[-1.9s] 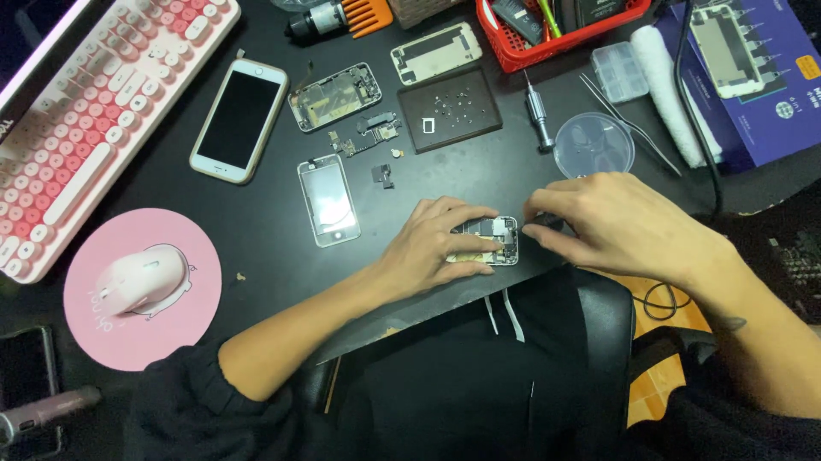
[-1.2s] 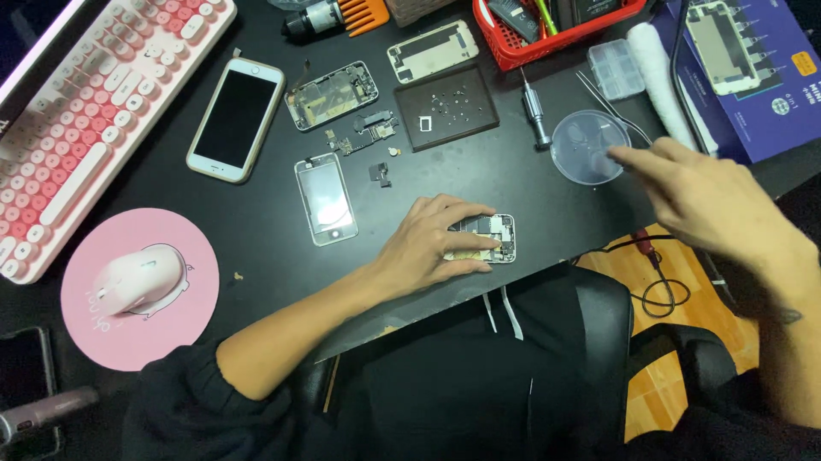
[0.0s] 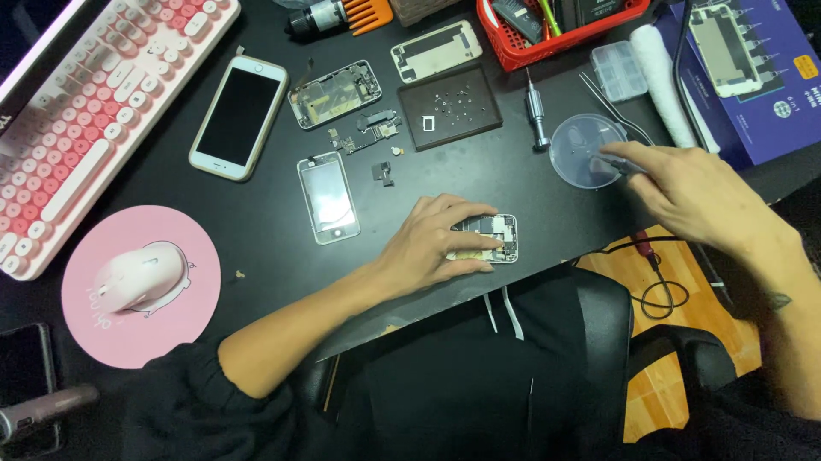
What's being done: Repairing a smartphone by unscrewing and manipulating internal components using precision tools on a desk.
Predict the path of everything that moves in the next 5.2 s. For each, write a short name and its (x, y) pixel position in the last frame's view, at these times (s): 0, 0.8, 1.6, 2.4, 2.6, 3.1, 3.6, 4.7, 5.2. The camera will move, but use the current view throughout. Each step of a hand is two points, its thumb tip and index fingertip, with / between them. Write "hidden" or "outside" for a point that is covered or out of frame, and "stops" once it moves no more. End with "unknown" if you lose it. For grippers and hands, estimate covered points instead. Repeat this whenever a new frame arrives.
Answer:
silver precision screwdriver: (623, 165) (619, 166) (625, 189) (549, 230) (550, 229) (549, 229) (548, 231) hidden hidden
right hand: (633, 176)/(603, 146) (628, 173)/(591, 146) (612, 203)/(598, 179) (533, 246)/(525, 223) (534, 245)/(526, 223) (535, 247)/(525, 223) (530, 249)/(522, 223) (510, 222)/(507, 204) (515, 237)/(490, 200)

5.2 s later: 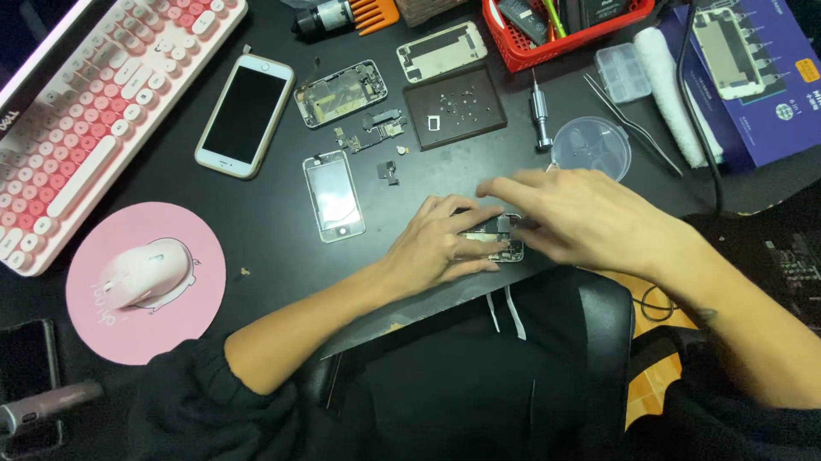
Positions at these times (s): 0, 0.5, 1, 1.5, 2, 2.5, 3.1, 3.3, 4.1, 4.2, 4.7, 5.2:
silver precision screwdriver: hidden hidden hidden hidden (537, 226) (543, 221) (545, 221) (543, 220) (544, 221) (544, 221) (524, 214) (538, 222)
right hand: (519, 236)/(494, 199) (515, 246)/(480, 189) (493, 233)/(491, 183) (510, 229)/(510, 206) (541, 242)/(519, 220) (521, 234)/(546, 232) (525, 233)/(533, 230) (524, 232)/(532, 227) (522, 231)/(538, 233) (524, 232)/(541, 232) (502, 225)/(535, 222) (527, 239)/(516, 213)

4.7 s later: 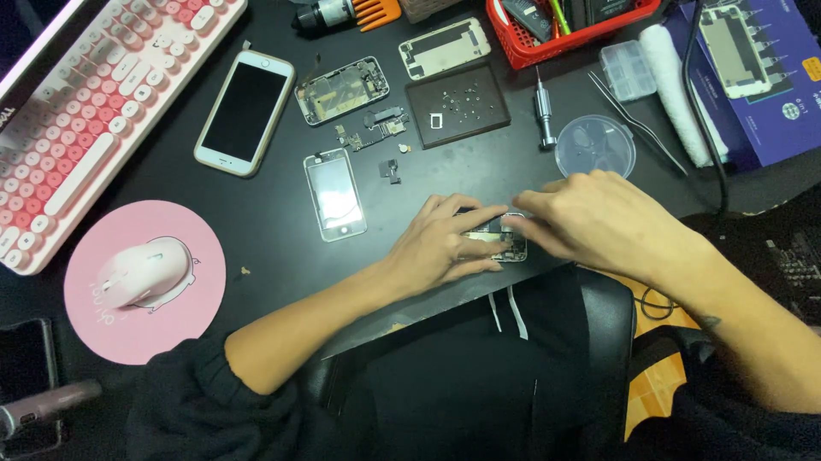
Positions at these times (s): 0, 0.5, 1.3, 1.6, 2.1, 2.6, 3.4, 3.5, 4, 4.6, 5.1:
silver precision screwdriver: (529, 215) (543, 223) (545, 222) (548, 221) (589, 190) (625, 163) (622, 162) (622, 161) (622, 159) (623, 165) (625, 158)
right hand: (507, 227)/(540, 223) (531, 241)/(520, 214) (524, 239)/(527, 226) (531, 236)/(534, 225) (563, 218)/(548, 201) (630, 179)/(609, 148) (632, 173)/(600, 146) (633, 173)/(602, 145) (635, 171)/(604, 148) (639, 174)/(600, 149) (632, 167)/(605, 145)

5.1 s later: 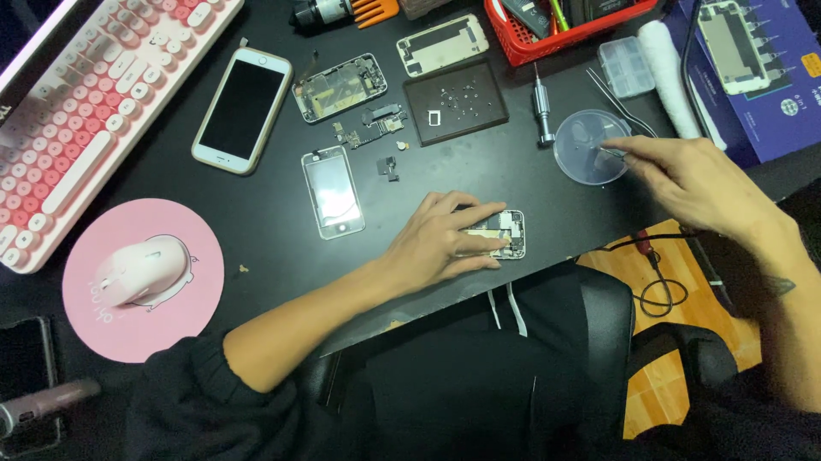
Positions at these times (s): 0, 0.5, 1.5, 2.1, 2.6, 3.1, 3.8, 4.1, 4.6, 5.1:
silver precision screwdriver: (622, 155) (622, 153) (623, 159) (623, 159) (612, 205) (552, 217) (547, 212) (544, 214) (502, 204) (505, 205)
left hand: (496, 268)/(508, 244) (495, 267)/(507, 244) (495, 267)/(506, 244) (494, 267)/(507, 244) (495, 267)/(506, 246) (496, 268)/(502, 247) (495, 267)/(503, 245) (495, 268)/(502, 247) (495, 271)/(472, 232) (496, 269)/(467, 236)
right hand: (629, 164)/(603, 142) (625, 162)/(603, 143) (636, 171)/(598, 149) (633, 167)/(597, 148) (587, 223)/(585, 200) (537, 233)/(532, 209) (531, 226)/(527, 208) (529, 226)/(523, 210) (512, 198)/(532, 203) (516, 217)/(515, 201)

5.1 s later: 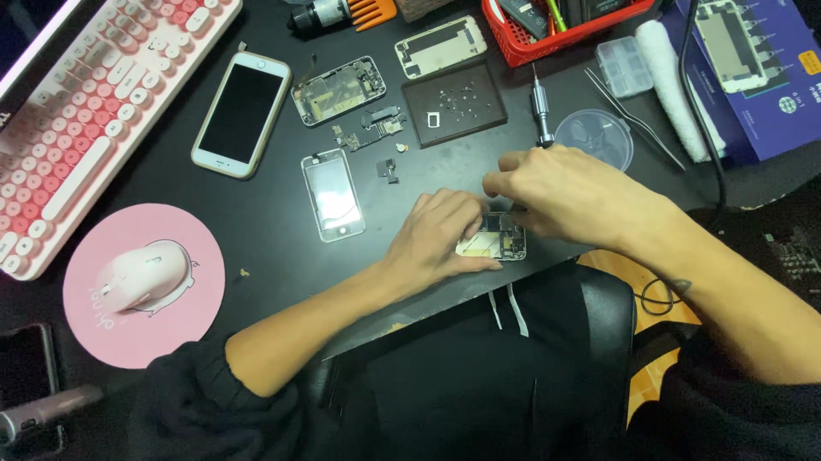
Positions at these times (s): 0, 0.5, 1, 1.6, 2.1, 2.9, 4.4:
silver precision screwdriver: (505, 205) (515, 204) hidden hidden hidden (526, 207) (621, 144)
left hand: (497, 269)/(468, 237) (496, 269)/(464, 249) (498, 268)/(460, 250) stops
right hand: (517, 217)/(515, 201) (504, 222)/(507, 191) (494, 213)/(509, 191) (509, 196)/(515, 189) (498, 186)/(515, 184) (526, 218)/(523, 203) (618, 153)/(625, 141)

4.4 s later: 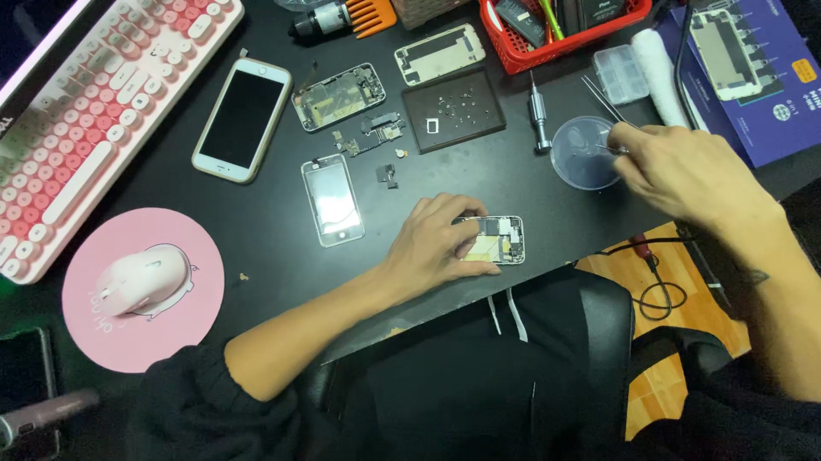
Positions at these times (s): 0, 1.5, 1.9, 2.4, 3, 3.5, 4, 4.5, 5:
opened smartphone chassis with internal components: (488, 239) (486, 240) (488, 241) (494, 251) (493, 254) (492, 257) (501, 274) (512, 283) (511, 287)
silver precision screwdriver: (618, 150) hidden (572, 207) (579, 256) (578, 255) (580, 255) (579, 269) (594, 276) (582, 285)
left hand: (497, 273)/(454, 252) (495, 273)/(455, 256) (498, 268)/(466, 250) (502, 279)/(509, 213) (501, 284)/(504, 227) (501, 285)/(504, 230) (524, 273)/(520, 249) (514, 273)/(523, 256) (512, 279)/(523, 266)
right hand: (614, 159)/(622, 147) (604, 137)/(631, 131) (571, 221)/(554, 201) (534, 256)/(524, 254) (533, 260)/(525, 256) (532, 259)/(525, 253) (530, 254)/(520, 243) (535, 252)/(538, 236) (531, 252)/(530, 251)

